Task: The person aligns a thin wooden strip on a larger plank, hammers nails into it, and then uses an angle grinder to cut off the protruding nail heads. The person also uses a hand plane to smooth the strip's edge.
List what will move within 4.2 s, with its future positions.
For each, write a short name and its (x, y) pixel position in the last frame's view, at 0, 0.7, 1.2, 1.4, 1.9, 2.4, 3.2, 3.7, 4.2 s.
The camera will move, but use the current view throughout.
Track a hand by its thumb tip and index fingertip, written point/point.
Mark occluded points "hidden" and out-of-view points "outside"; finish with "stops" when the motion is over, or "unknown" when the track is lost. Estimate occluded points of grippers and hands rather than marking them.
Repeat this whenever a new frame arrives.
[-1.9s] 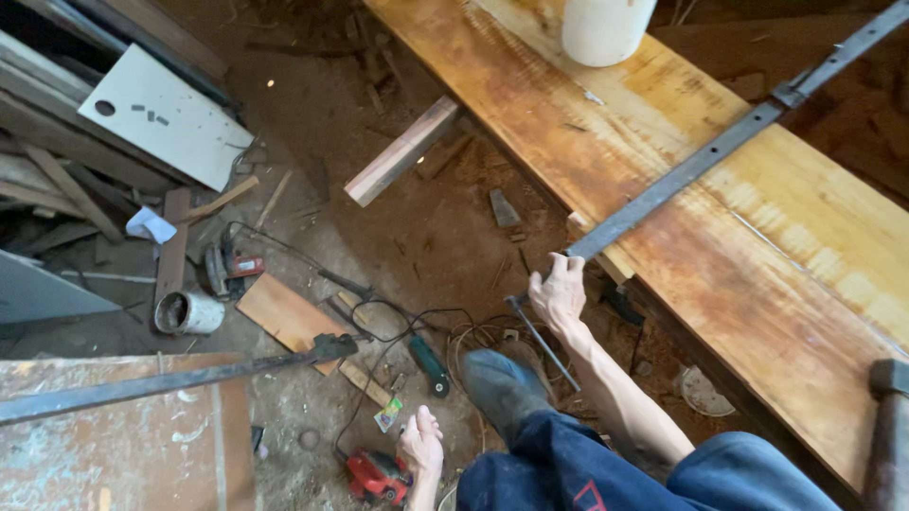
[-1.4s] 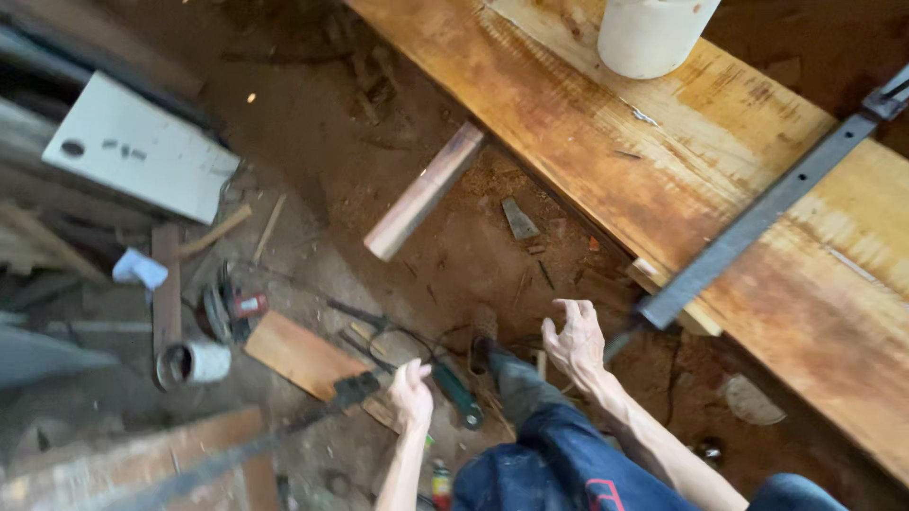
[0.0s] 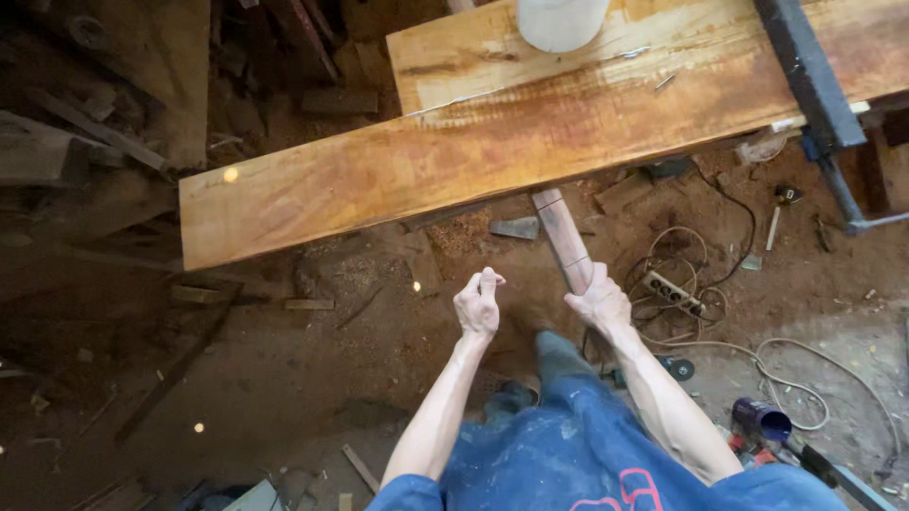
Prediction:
long narrow wooden beam: (564, 238) (562, 263) (464, 268) (392, 270) (372, 263) (391, 262) (439, 235) stops
left hand: (490, 271)/(499, 281) (277, 224)/(284, 249) (290, 229)/(303, 231) (298, 226)/(311, 231) (302, 227)/(313, 237) (353, 241)/(359, 251) (458, 238)/(468, 241) (596, 230)/(613, 250) (637, 67)/(615, 66)
right hand: (568, 298)/(595, 276) (562, 321)/(596, 307) (460, 332)/(496, 320) (387, 328)/(420, 318) (362, 319)/(399, 311) (379, 315)/(418, 309) (474, 296)/(507, 284) (621, 394)/(620, 389) (661, 293)/(662, 288)

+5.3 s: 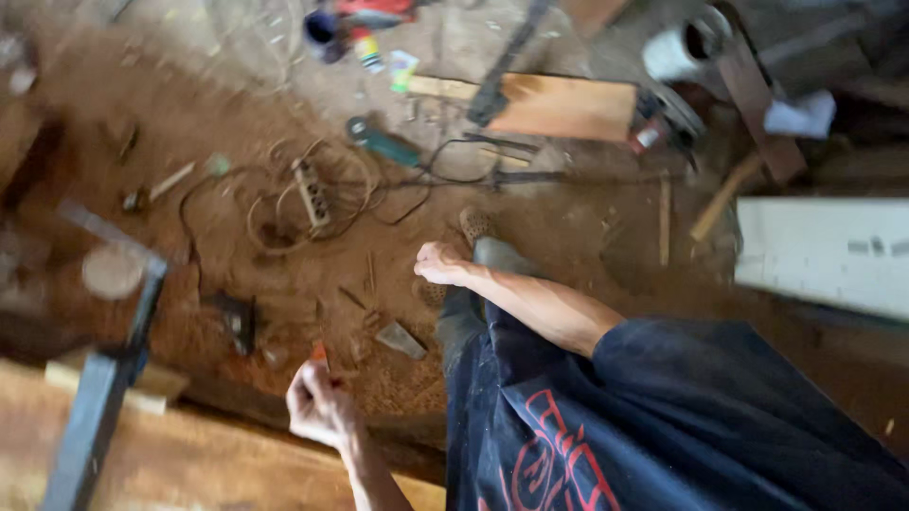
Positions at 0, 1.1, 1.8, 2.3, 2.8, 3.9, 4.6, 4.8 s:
short wooden board: (565, 108) (475, 155) (521, 157) (544, 175) (418, 337) outside outside outside
left hand: (307, 369)/(316, 366) (471, 217)/(455, 217) (478, 246)/(469, 245) (454, 265)/(443, 262) (365, 308)/(351, 310) outside outside outside
right hand: (419, 273)/(423, 272) (511, 175)/(512, 169) (533, 150)/(543, 136) (508, 178)/(522, 166) (458, 309)/(476, 288) (63, 389)/(77, 379) (20, 397)/(25, 387) (7, 410)/(16, 395)

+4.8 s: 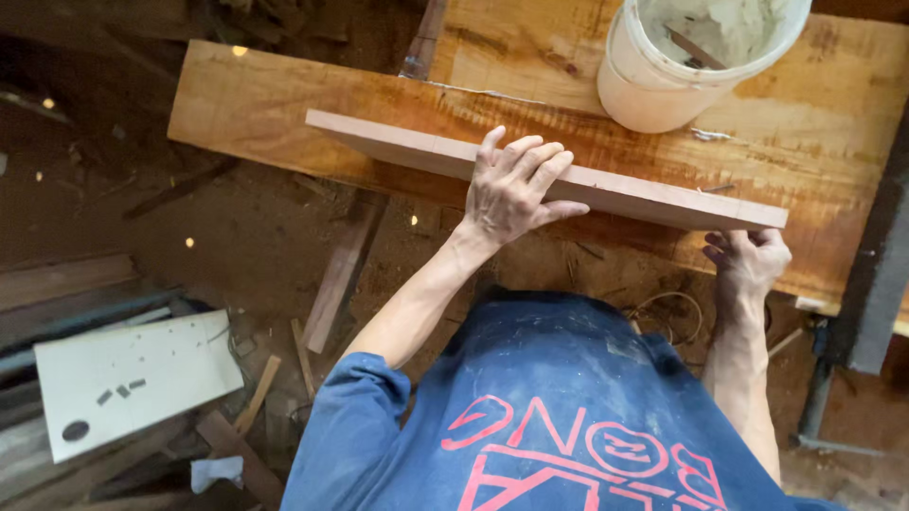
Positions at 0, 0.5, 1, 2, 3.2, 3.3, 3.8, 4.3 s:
short wooden board: (547, 182) (528, 173) (651, 185) (697, 190) (725, 219) (729, 215) (698, 217) (687, 207)
wooden-handled hatchet: hidden hidden hidden outside (799, 319) (864, 332) (755, 300) (563, 244)
left hand: (588, 206)/(566, 154) (621, 199)/(612, 157) (773, 222)/(748, 188) (777, 223)/(786, 194) (647, 197)/(654, 177) (648, 197)/(654, 180) (515, 173)/(511, 154) (506, 166)/(500, 144)
right hand: (732, 214)/(733, 219) (728, 241)/(731, 238) (867, 284)/(865, 282) outside (785, 269)/(795, 269) (785, 264)/(784, 269) (708, 245)/(709, 254) (601, 231)/(617, 228)

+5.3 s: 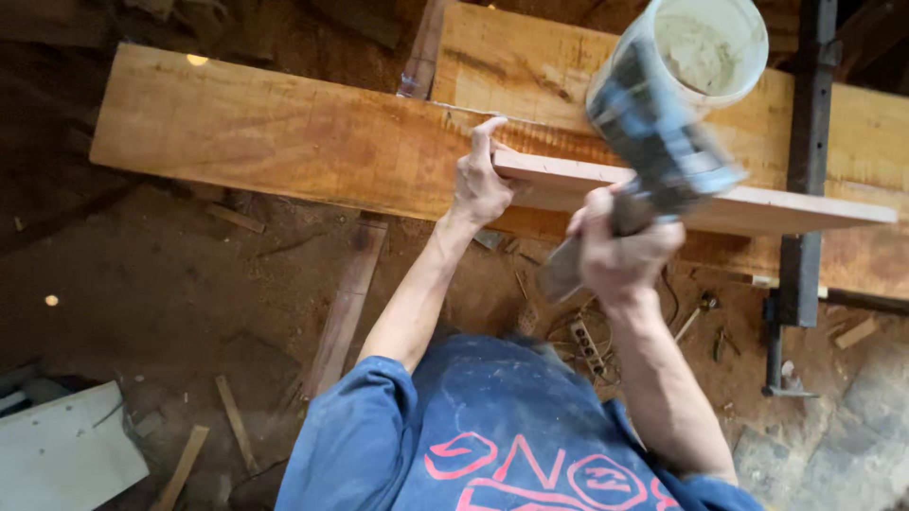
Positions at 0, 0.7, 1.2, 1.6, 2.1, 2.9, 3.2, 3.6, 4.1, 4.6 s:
short wooden board: (689, 203) (676, 191) (639, 196) (576, 188) (570, 197) (544, 194) (538, 189) (542, 215) (545, 222) (480, 233)
wooden-handled hatchet: (632, 199) (674, 209) (731, 250) (832, 254) outside outside outside outside (905, 304) hidden
left hand: (517, 176)/(497, 123) (508, 164)/(520, 133) (605, 187)/(617, 175) (645, 209)/(661, 189) (749, 212)/(767, 199) (742, 211)/(763, 206) (752, 214)/(754, 206) (721, 214)/(744, 211) (748, 245)/(717, 211) (655, 252)/(632, 222)
right hand: (577, 198)/(582, 205) (646, 210)/(654, 207) (720, 238)/(735, 234) (816, 254)/(824, 249) outside outside unknown

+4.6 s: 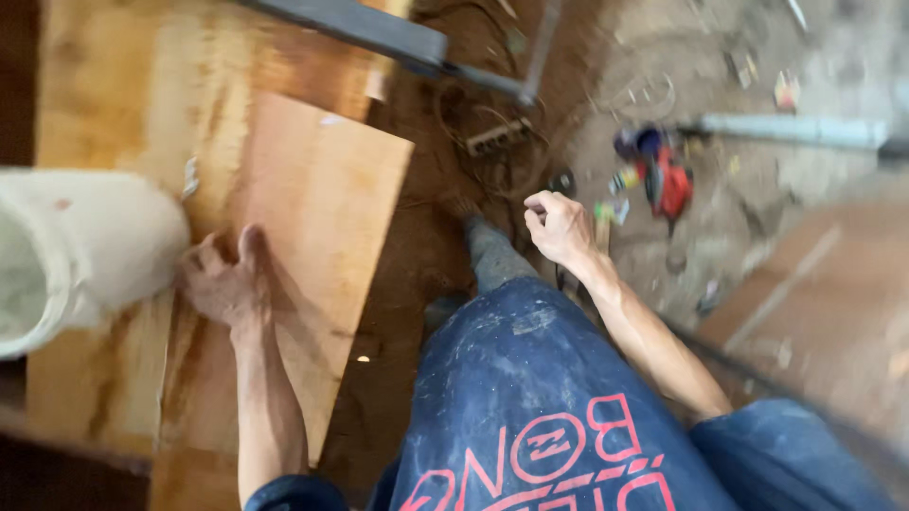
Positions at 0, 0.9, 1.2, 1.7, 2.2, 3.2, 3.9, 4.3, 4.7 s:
short wooden board: (305, 270) (223, 288) stops
claw hammer: hidden hidden hidden hidden hidden (591, 333) (605, 346) (568, 405) (585, 502)
left hand: (255, 232)/(222, 247) (526, 243)/(514, 262) (443, 316)/(443, 323) (505, 431)/(514, 426) (601, 402)/(603, 393) (628, 316)/(629, 312) (649, 284)/(650, 279) (610, 366)/(602, 355) (557, 440)/(546, 426)
right hand: (528, 210)/(528, 202) (622, 255)/(622, 251) (612, 243)/(609, 240) (531, 244)/(533, 235) (518, 297)/(517, 295) (598, 311)/(588, 309) (606, 345)/(606, 343) (563, 401)/(579, 405) (598, 478)/(589, 471)

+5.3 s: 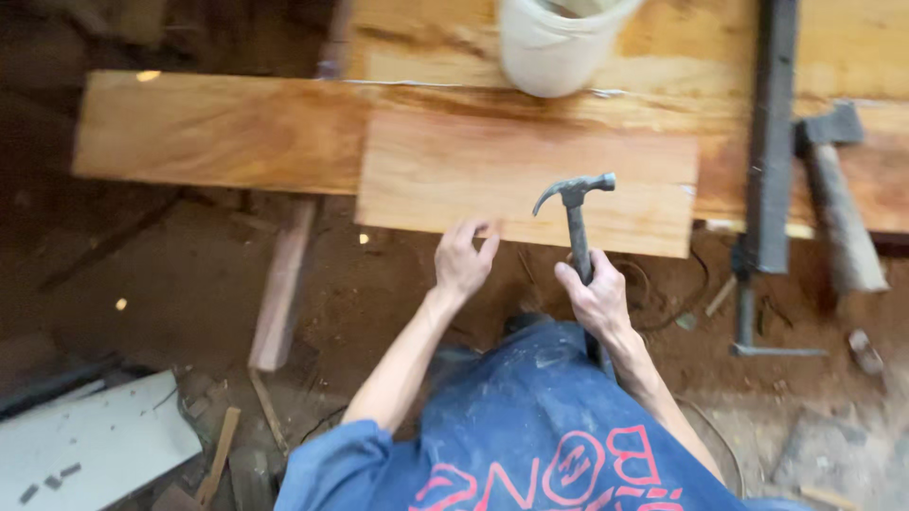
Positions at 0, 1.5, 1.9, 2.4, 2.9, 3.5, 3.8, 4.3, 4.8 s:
short wooden board: (525, 177) (552, 159) (567, 135) (569, 140) (563, 141) (584, 146) (596, 138) (589, 131) (581, 128)
claw hammer: (581, 255) (692, 257) (742, 193) (727, 139) (767, 133) (643, 143) (615, 120) (498, 143) (447, 109)
left hand: (489, 238)/(482, 225) (579, 152)/(538, 109) (604, 133)/(568, 108) (585, 135)/(572, 115) (591, 137)/(574, 117) (544, 145)/(532, 114) (447, 122)/(418, 103) (422, 131)/(377, 77) (415, 134)/(356, 74)
right hand: (557, 266)/(569, 264) (680, 232)/(686, 244) (722, 197)/(738, 189) (709, 162)/(720, 149) (695, 149)/(712, 128) (624, 159)/(634, 147) (585, 148)/(599, 122) (501, 145)/(513, 121) (449, 126)/(454, 107)

